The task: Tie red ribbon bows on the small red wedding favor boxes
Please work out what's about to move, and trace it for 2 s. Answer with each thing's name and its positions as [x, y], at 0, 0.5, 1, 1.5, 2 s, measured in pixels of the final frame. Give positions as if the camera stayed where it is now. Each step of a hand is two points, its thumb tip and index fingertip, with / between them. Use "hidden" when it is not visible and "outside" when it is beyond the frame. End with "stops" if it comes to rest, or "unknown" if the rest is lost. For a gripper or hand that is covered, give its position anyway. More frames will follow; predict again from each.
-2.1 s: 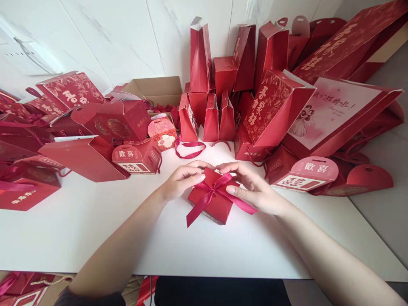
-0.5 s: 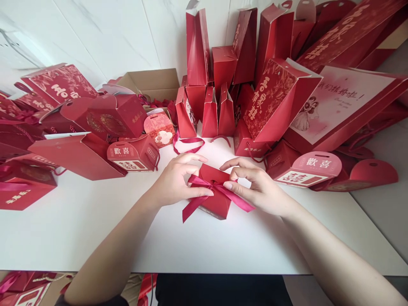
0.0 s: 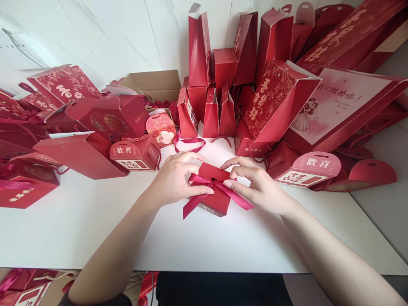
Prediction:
left hand: [213, 192]/[189, 186] [221, 190]/[201, 192] [213, 175]/[201, 183] [209, 174]/[190, 181] [210, 175]/[187, 180]
right hand: [226, 183]/[235, 188] [233, 173]/[239, 189] [234, 166]/[236, 181] [221, 191]/[230, 201] [229, 198]/[237, 206]

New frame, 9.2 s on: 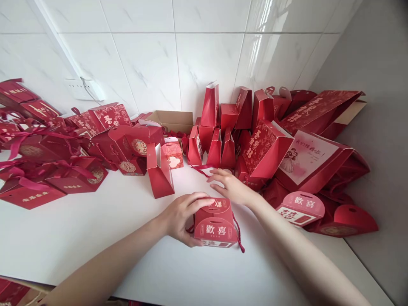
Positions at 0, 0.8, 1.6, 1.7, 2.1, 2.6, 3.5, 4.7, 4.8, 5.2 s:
small red favor box with rounded flaps and cord handles: [214, 224] [215, 199] stops
length of red satin ribbon: [203, 169] [214, 155] [221, 167] [222, 163] [222, 161] [217, 183] [220, 178] [208, 166] [204, 166] [212, 158]
left hand: [204, 247]/[215, 202] [195, 206]/[196, 178] [222, 160]/[215, 172] [220, 159]/[211, 170] [215, 155]/[207, 168] [220, 177]/[220, 181] [220, 178]/[226, 184] [216, 150]/[210, 167] [218, 153]/[211, 170] [223, 161]/[228, 160]
right hand: [213, 184]/[209, 182] [235, 144]/[231, 141] [237, 167]/[238, 168] [236, 170]/[239, 167] [242, 168]/[245, 171] [223, 176]/[221, 193] [220, 172]/[243, 183] [231, 155]/[222, 151] [226, 165]/[214, 152] [213, 171]/[206, 181]

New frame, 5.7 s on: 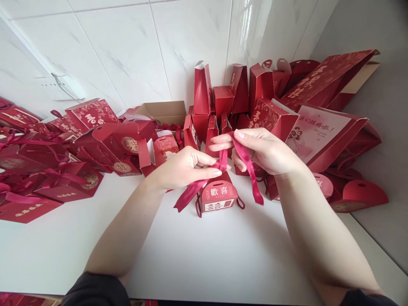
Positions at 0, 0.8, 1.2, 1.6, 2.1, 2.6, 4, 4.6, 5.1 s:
length of red satin ribbon: [223, 156] [219, 157] [216, 150] [214, 141] [212, 157] [227, 151] [210, 141] [207, 151] [194, 140]
left hand: [222, 173]/[215, 185] [216, 165]/[219, 170] [213, 159]/[224, 158] [202, 146]/[214, 150] [205, 151]/[198, 161] [221, 166]/[201, 175] [167, 130]/[157, 151] [195, 136]/[199, 157] [170, 113]/[184, 129]
right hand: [233, 134]/[214, 140] [258, 141]/[232, 155] [226, 136]/[216, 149] [217, 146]/[217, 167] [216, 158]/[234, 172] [257, 108]/[271, 136] unknown

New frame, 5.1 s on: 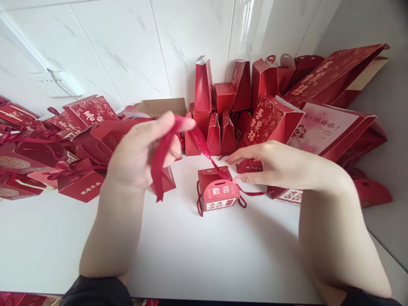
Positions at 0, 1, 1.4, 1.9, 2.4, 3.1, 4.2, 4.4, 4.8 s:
small red favor box with rounded flaps and cord handles: [218, 190] [218, 190] [218, 190] [220, 190] [213, 189] [208, 182] stops
length of red satin ribbon: [196, 138] [254, 123] [272, 148] [284, 181] [266, 181] [256, 188] [256, 195] stops
left hand: [172, 109]/[186, 126] [210, 151]/[210, 166] [206, 222]/[199, 239] [219, 187]/[212, 187] [218, 175]/[212, 180] [214, 174]/[219, 167] [203, 158]/[205, 163] [206, 151]/[207, 156] [199, 166]/[197, 170]
right hand: [238, 179]/[235, 171] [309, 85]/[300, 91] [348, 69]/[349, 76] [260, 130]/[270, 143] [240, 146]/[246, 154] [234, 158]/[236, 160] [220, 158]/[216, 161] [217, 165]/[218, 169] [213, 166]/[232, 171]

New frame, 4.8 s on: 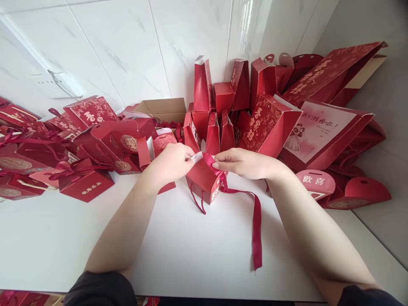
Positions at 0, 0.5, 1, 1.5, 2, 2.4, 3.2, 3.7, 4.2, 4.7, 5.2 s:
left hand: [198, 165]/[196, 169] [194, 165]/[200, 166] [199, 159]/[202, 154] [194, 166]/[198, 169] [194, 167]/[198, 169] [195, 167]/[197, 170] [200, 160]/[207, 160] [200, 162]/[205, 157] [193, 161]/[203, 156] [195, 162]/[203, 158] [197, 159]/[201, 165]
right hand: [212, 165]/[231, 170] [206, 168]/[222, 174] [208, 169]/[219, 175] [208, 168]/[222, 171] [205, 165]/[217, 173] [206, 167]/[220, 172] [208, 168]/[219, 172] [210, 163]/[224, 165] [203, 165]/[217, 170] [204, 164]/[220, 168] [204, 165]/[216, 170]

